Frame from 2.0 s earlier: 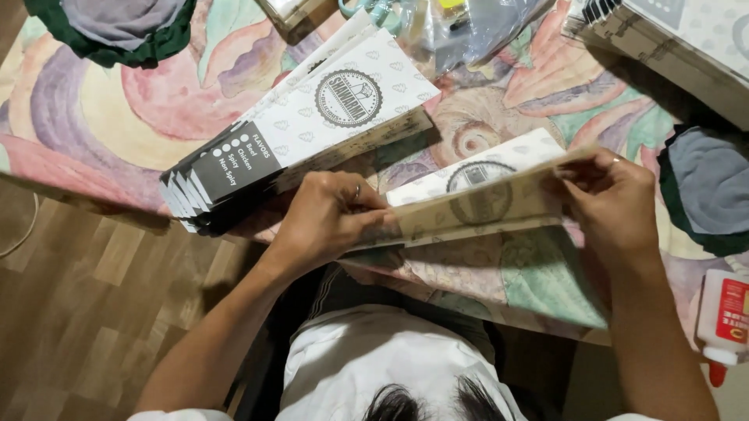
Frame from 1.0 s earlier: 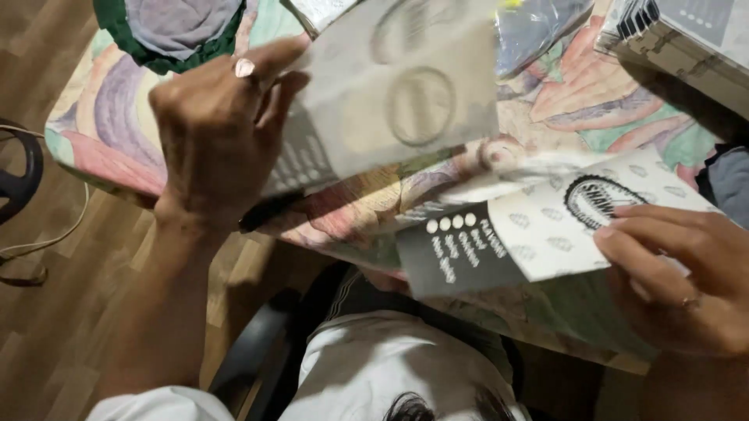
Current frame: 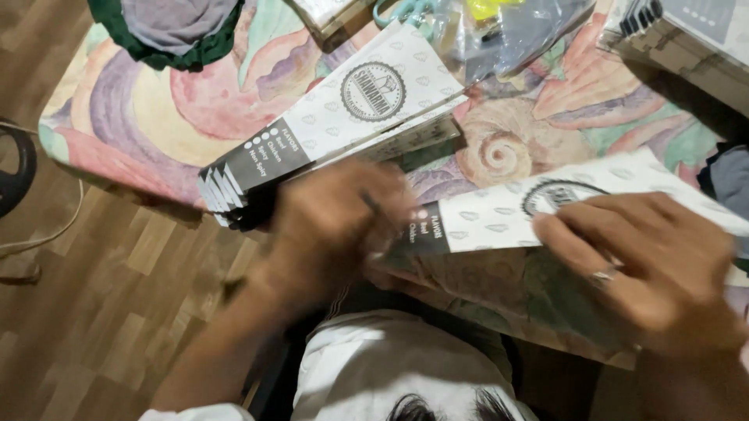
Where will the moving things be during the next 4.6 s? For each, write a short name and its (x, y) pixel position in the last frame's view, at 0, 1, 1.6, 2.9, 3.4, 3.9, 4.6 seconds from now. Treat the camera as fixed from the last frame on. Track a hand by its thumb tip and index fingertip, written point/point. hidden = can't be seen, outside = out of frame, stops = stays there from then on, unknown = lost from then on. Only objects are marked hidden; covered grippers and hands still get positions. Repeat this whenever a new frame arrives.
folded shawarma wrapper bunch: (521, 216) (478, 231) (482, 241) (504, 267) (492, 247) (483, 244) (457, 280)
folded shawarma wrapper: hidden hidden (472, 210) (333, 105) (340, 115) (340, 115) hidden
left hand: (408, 185)/(395, 201) (445, 211)/(416, 214) (446, 203)/(429, 210) (302, 185)/(346, 132) (443, 278)/(426, 231) (444, 241)/(435, 238) (305, 41)/(298, 50)
right hand: (545, 239)/(539, 223) (491, 203)/(488, 180) (493, 234)/(512, 221) (537, 290)/(535, 281) (519, 282)/(511, 255) (487, 224)/(491, 210) (510, 322)/(528, 307)

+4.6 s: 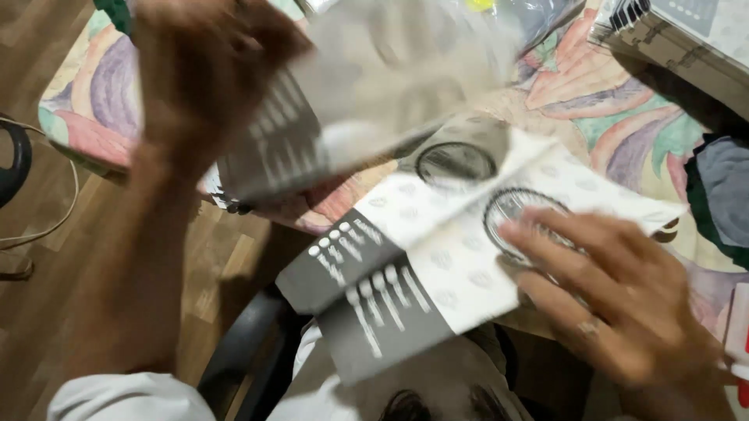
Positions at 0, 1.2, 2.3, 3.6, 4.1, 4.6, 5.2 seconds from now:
folded shawarma wrapper bunch: (451, 251) (484, 249) (461, 228) (451, 225) (454, 234) (486, 247) (484, 234)
folded shawarma wrapper: (363, 99) (351, 99) (342, 94) hidden hidden hidden hidden
folded shawarma wrapper: hidden hidden (450, 195) (341, 87) (341, 87) hidden hidden
folded shawarma wrapper: hidden hidden hidden hidden (449, 192) (389, 97) (354, 79)
left hand: (304, 23)/(298, 31) (362, 166)/(353, 43) (427, 202)/(411, 196) (420, 206)/(407, 207) (429, 235)/(411, 214) (327, 46)/(323, 47) (352, 132)/(329, 115)
right hand: (501, 290)/(519, 275) (517, 276)/(517, 261) (465, 213)/(488, 201) (466, 209)/(464, 187) (476, 211)/(486, 197) (562, 308)/(544, 295) (537, 245)/(520, 242)

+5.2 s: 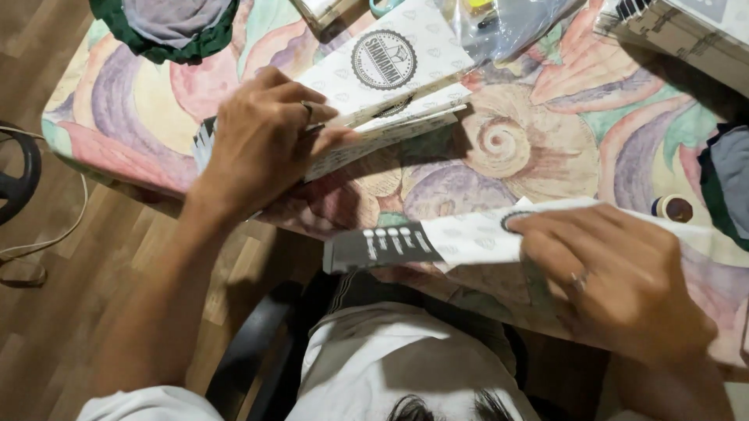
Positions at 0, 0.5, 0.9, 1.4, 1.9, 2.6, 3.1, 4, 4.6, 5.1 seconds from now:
folded shawarma wrapper bunch: (486, 240) (451, 229) (457, 232) (470, 236) (443, 208) (450, 221) (477, 252) (341, 78) (341, 105) (340, 109)
folded shawarma wrapper: hidden hidden (445, 194) (341, 79) (338, 81) (338, 81) hidden hidden hidden hidden
folded shawarma wrapper: hidden hidden hidden hidden hidden (438, 191) (342, 73) hidden hidden hidden
left hand: (349, 137)/(326, 120) (413, 218)/(403, 210) (411, 200)/(400, 193) (294, 59)/(284, 67) (386, 191)/(383, 178) (405, 193)/(393, 199) (299, 20)/(288, 37) (316, 158)/(320, 133) (327, 164)/(294, 120) (340, 157)/(326, 74)
right hand: (541, 251)/(523, 247) (471, 218)/(479, 201) (470, 236)/(503, 206) (512, 270)/(505, 254) (476, 208)/(473, 210) (470, 207)/(518, 213) (534, 344)/(500, 268) (366, 31)/(363, 29) (390, 147)/(314, 56) (351, 135)/(327, 71)

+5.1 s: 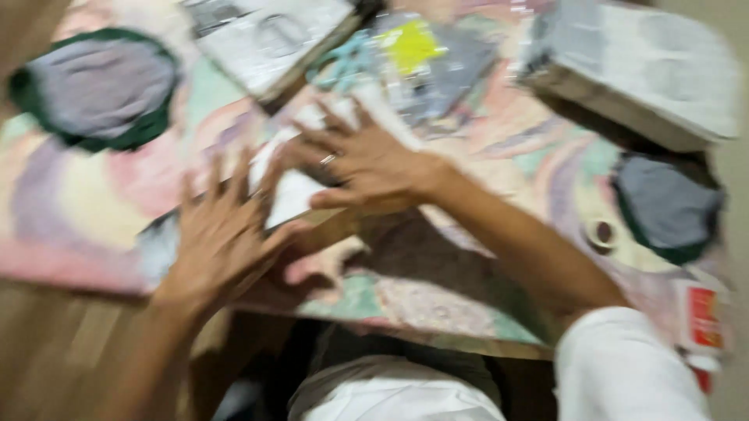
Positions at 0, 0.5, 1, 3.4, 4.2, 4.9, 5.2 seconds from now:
flat unfolded shawarma wrapper sheet: hidden (654, 49) (642, 58) (729, 91) (515, 271) (510, 275) (509, 277)
left hand: (304, 227)/(281, 151) (269, 215)/(257, 162) (550, 115)/(568, 94) (659, 66)/(645, 81) (484, 334)/(488, 323) (421, 316)/(420, 319) (419, 316)/(419, 322)
right hand: (312, 206)/(281, 147) (367, 180)/(339, 129) (701, 116)/(703, 100) outside (501, 336)/(493, 329) (492, 333)/(487, 332) (494, 329)/(484, 333)

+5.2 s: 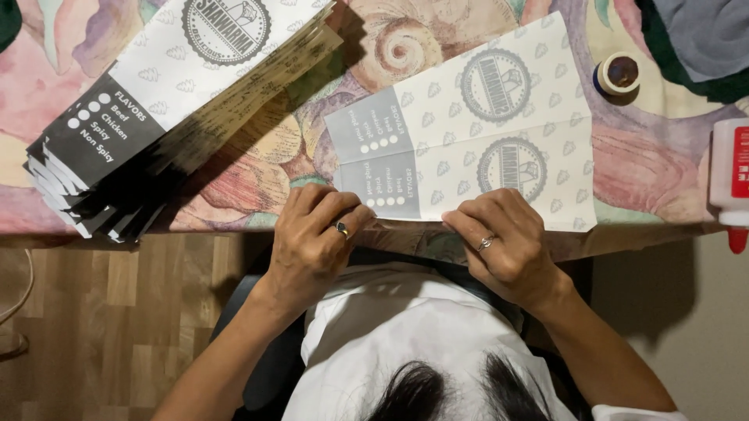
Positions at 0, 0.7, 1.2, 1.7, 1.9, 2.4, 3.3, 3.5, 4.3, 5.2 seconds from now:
left hand: (367, 210)/(368, 218) (369, 212)/(372, 216) (374, 214)/(373, 216) (374, 216)/(373, 216) (371, 215)/(373, 214) (367, 203)/(357, 211) (371, 207)/(353, 220) (367, 208)/(349, 217) (394, 239)/(413, 210) (380, 230)/(458, 210)
right hand: (456, 213)/(446, 219) (441, 219)/(443, 221) (441, 214)/(441, 216) (438, 216)/(438, 220) (438, 211)/(441, 217) (440, 206)/(444, 209) (440, 207)/(441, 209) (440, 207)/(450, 209) (490, 216)/(500, 216) (496, 208)/(514, 204)

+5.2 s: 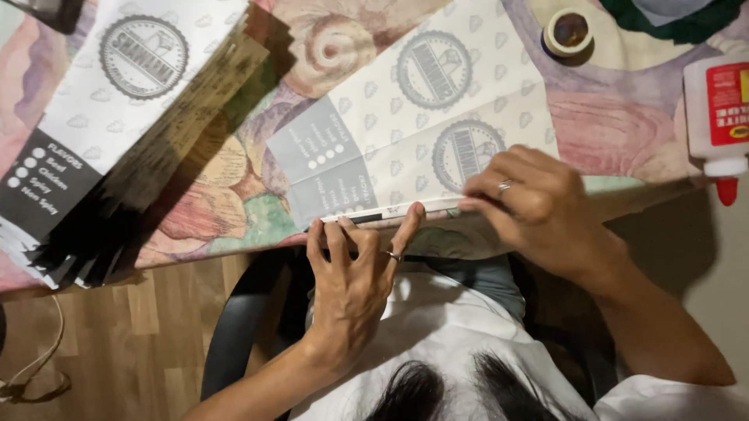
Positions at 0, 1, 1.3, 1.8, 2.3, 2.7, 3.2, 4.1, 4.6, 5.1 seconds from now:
small round cream jar with dark top: (568, 33) (568, 33) (568, 33) (568, 33) (472, 207) (484, 204) (478, 206) (457, 198) (357, 220) (367, 213)
left hand: (345, 238)/(416, 207) (351, 234)/(463, 205) (351, 239)/(461, 205) (356, 237)/(459, 204) (380, 234)/(457, 201) (367, 235)/(458, 199) (369, 234)/(455, 203) (363, 227)/(368, 215) (384, 230)/(365, 218) (365, 238)/(374, 216)
right hand: (457, 198)/(473, 193) (514, 194)/(529, 188) (514, 193)/(532, 187) (547, 87)/(583, 71) (466, 228)/(471, 205) (481, 221)/(489, 199) (485, 223)/(487, 203) (445, 227)/(441, 202) (367, 234)/(353, 205) (366, 239)/(356, 188)

